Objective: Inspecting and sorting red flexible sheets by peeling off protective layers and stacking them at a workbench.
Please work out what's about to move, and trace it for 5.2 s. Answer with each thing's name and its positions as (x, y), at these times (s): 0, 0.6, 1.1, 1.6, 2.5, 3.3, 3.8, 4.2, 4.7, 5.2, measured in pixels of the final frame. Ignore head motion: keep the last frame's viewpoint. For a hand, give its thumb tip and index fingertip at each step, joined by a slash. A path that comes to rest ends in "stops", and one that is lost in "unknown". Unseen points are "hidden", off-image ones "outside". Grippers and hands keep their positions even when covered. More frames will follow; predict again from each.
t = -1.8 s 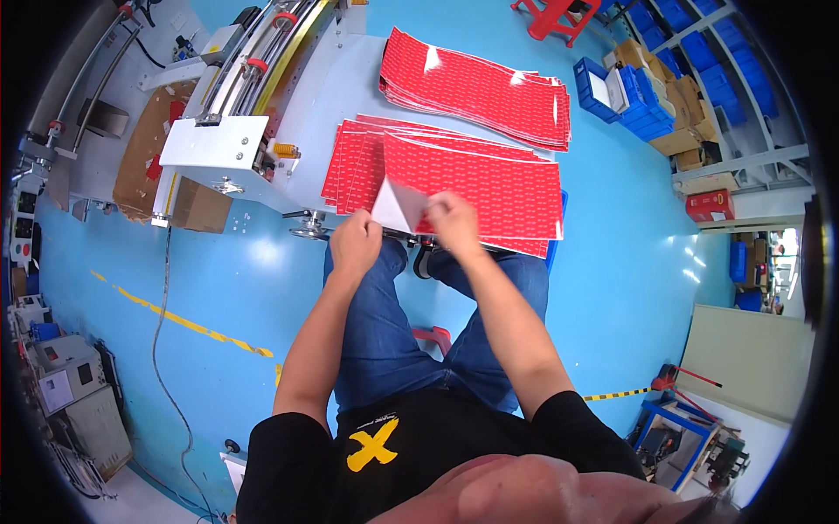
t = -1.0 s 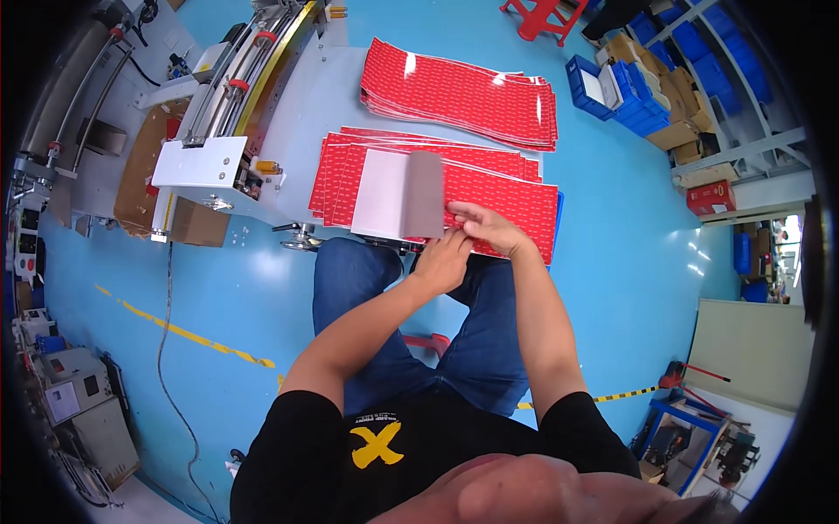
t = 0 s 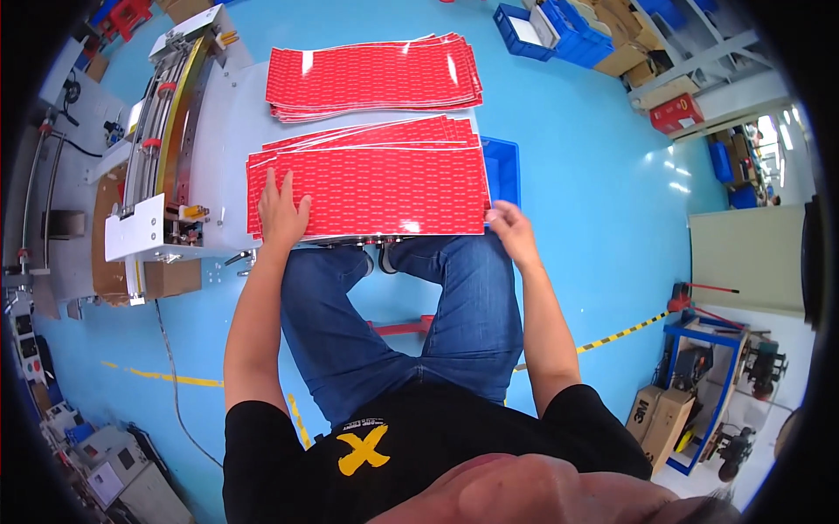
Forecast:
left hand: (307, 197)/(288, 172) (434, 219)/(436, 196) (452, 212)/(452, 195) (461, 214)/(463, 199) (470, 212)/(466, 202) (469, 211)/(465, 206) (382, 183)/(385, 182) (274, 202)/(282, 196) (456, 207)/(434, 183) (350, 196)/(327, 166)
right hand: (493, 210)/(496, 200) (466, 215)/(465, 205) (469, 215)/(464, 211) (473, 211)/(467, 212) (473, 213)/(467, 214) (473, 211)/(466, 215) (477, 211)/(473, 215) (477, 211)/(475, 216) (479, 211)/(477, 211) (419, 183)/(430, 154)

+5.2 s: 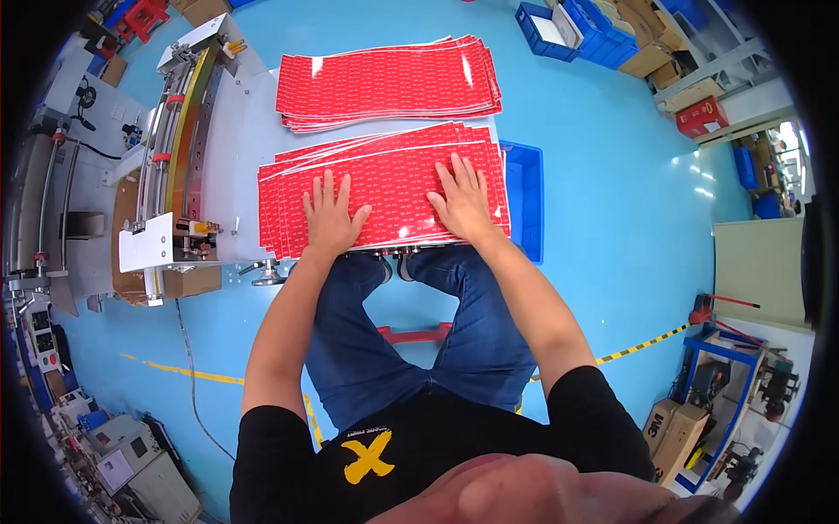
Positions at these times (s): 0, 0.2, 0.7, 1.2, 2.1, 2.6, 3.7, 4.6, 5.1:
red flexible sheet: (383, 79) (383, 79) (381, 84) (370, 95) (419, 196) (423, 194) (424, 195) (406, 196) (403, 199)
left hand: (365, 207)/(342, 176) (367, 203)/(342, 172) (288, 100)/(273, 101) (270, 135)/(267, 137) (333, 244)/(337, 238) (334, 248)/(339, 243) (335, 244)/(337, 246) (305, 248)/(306, 254) (439, 276)/(441, 263)
right hand: (436, 195)/(447, 165) (439, 184)/(459, 151) unknown

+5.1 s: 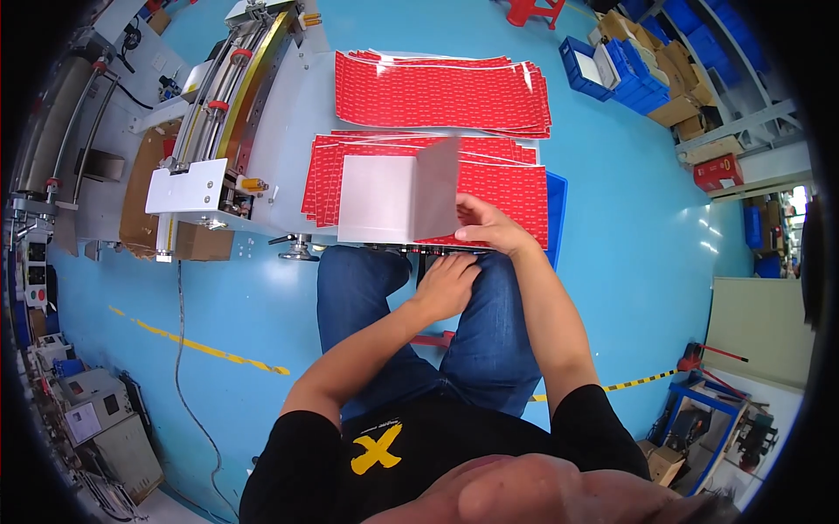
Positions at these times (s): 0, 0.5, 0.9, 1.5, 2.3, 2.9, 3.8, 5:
red flexible sheet: (443, 202) (437, 201) (431, 204) (432, 201) stops
left hand: (470, 279)/(474, 267) (461, 245)/(460, 213) (394, 216)/(374, 181) (358, 189)/(340, 168) (372, 185)/(362, 157) (507, 238)/(512, 221) (507, 233)/(505, 231) (463, 210)/(461, 204)
right hand: (462, 224)/(451, 198) (461, 210)/(453, 194) (466, 208)/(462, 204) (534, 216)/(539, 210) (513, 241)/(509, 244) (514, 238)/(508, 239) (513, 238)/(508, 238) (522, 240)/(517, 244)

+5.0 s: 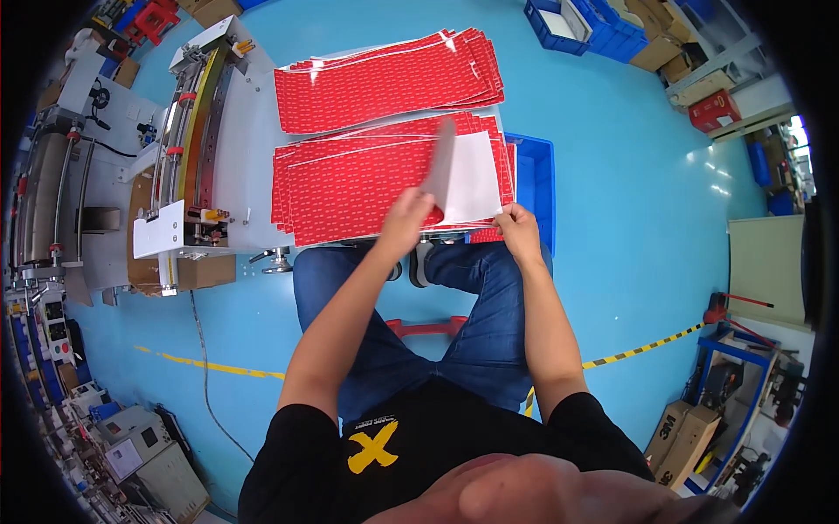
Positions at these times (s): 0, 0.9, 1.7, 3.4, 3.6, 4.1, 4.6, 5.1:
stack of red flexible sheets: (387, 177) (387, 177) (422, 193) (421, 184) (412, 191) (428, 176) (528, 211) (621, 251)
left hand: (424, 195)/(425, 189) (364, 199)/(338, 168) (349, 216)/(324, 198) (373, 193)/(361, 181) (328, 203)/(315, 195) (346, 204)/(340, 191) (458, 151)/(459, 146) (467, 192)/(462, 178)
right hand: (500, 214)/(496, 219) (454, 181)/(468, 149) (515, 178)/(517, 175) (481, 180)/(491, 170) (513, 183)/(521, 173) (525, 188)/(527, 175) (598, 283)/(595, 257) (624, 269)/(630, 260)

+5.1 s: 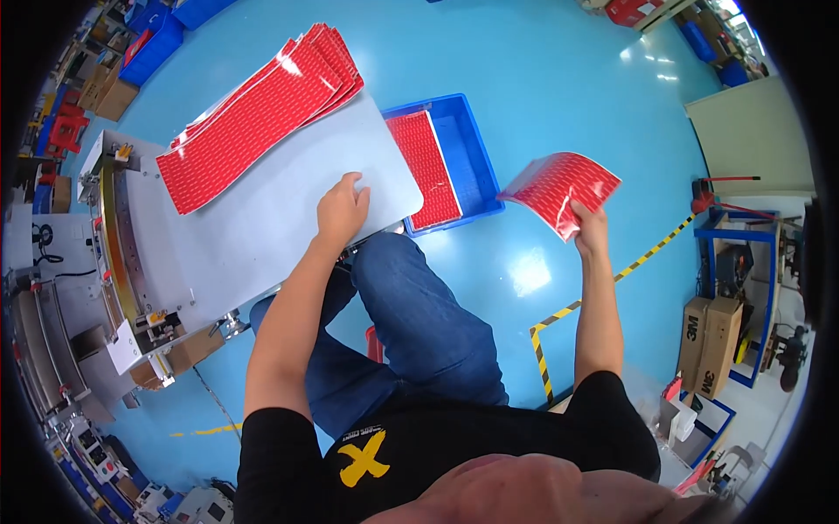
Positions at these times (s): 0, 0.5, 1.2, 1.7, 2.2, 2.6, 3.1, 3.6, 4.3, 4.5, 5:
stack of red flexible sheets: (561, 187) (459, 146) (419, 161) (424, 188) stops
red flexible sheet: (249, 131) (249, 131) (249, 131) (249, 131) (273, 165) (310, 222) (319, 217) (317, 218) (314, 217) (306, 213) (303, 215)
red flexible sheet: hidden hidden hidden hidden (230, 134) (254, 162) (264, 151) (252, 112) (238, 120) stops
left hand: (369, 191)/(361, 179) (373, 200)/(368, 186) (375, 204)/(371, 191) (345, 173)/(338, 160) (266, 223)/(266, 210) (313, 275)/(309, 264) (227, 229)/(221, 228) (185, 170)/(192, 175) (269, 294)/(265, 288) (256, 281)/(258, 275) (260, 284)/(263, 276)
right hand: (576, 203)/(579, 190) (486, 186)/(494, 177) (422, 221)/(418, 228) (463, 269)/(460, 270) (504, 237)/(501, 235) (323, 230)/(319, 211) (316, 206)/(311, 192) (325, 215)/(319, 201) (329, 214)/(325, 189) (294, 251)/(285, 237) (268, 281)/(265, 273)

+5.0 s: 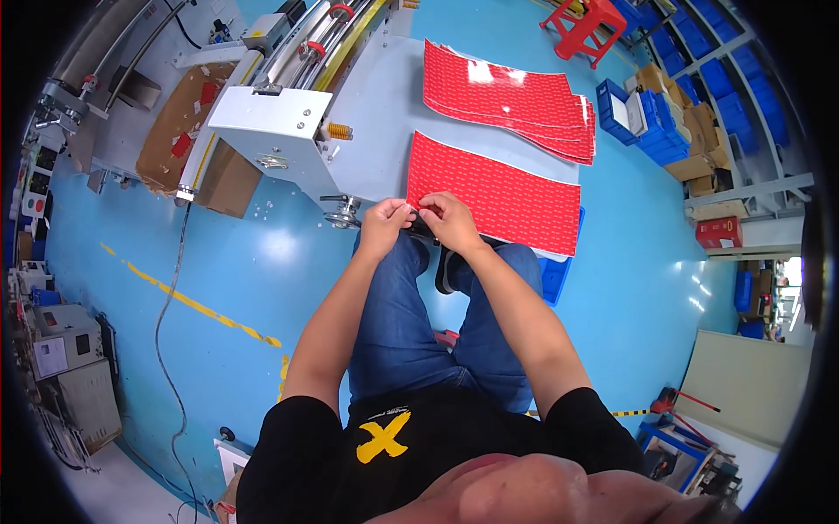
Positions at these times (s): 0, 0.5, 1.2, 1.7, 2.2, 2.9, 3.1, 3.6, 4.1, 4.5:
red flexible sheet: (494, 195) (492, 197) (480, 193) (481, 194) (481, 191) (478, 195) stops
left hand: (407, 205)/(409, 202) (404, 207)/(408, 205) (382, 208)/(383, 213) (506, 256)/(506, 251) (512, 231)/(510, 206) (443, 187)/(419, 151) (442, 185)/(417, 150) (536, 246)/(543, 234) (536, 251)/(542, 242) (544, 257)/(547, 247)
right hand: (423, 211)/(424, 202) (414, 207)/(415, 203) (516, 199)/(510, 200) (569, 220)/(565, 210) (554, 212)/(538, 193) (535, 205)/(529, 206) (556, 225)/(553, 227) (542, 259)/(538, 258) stops

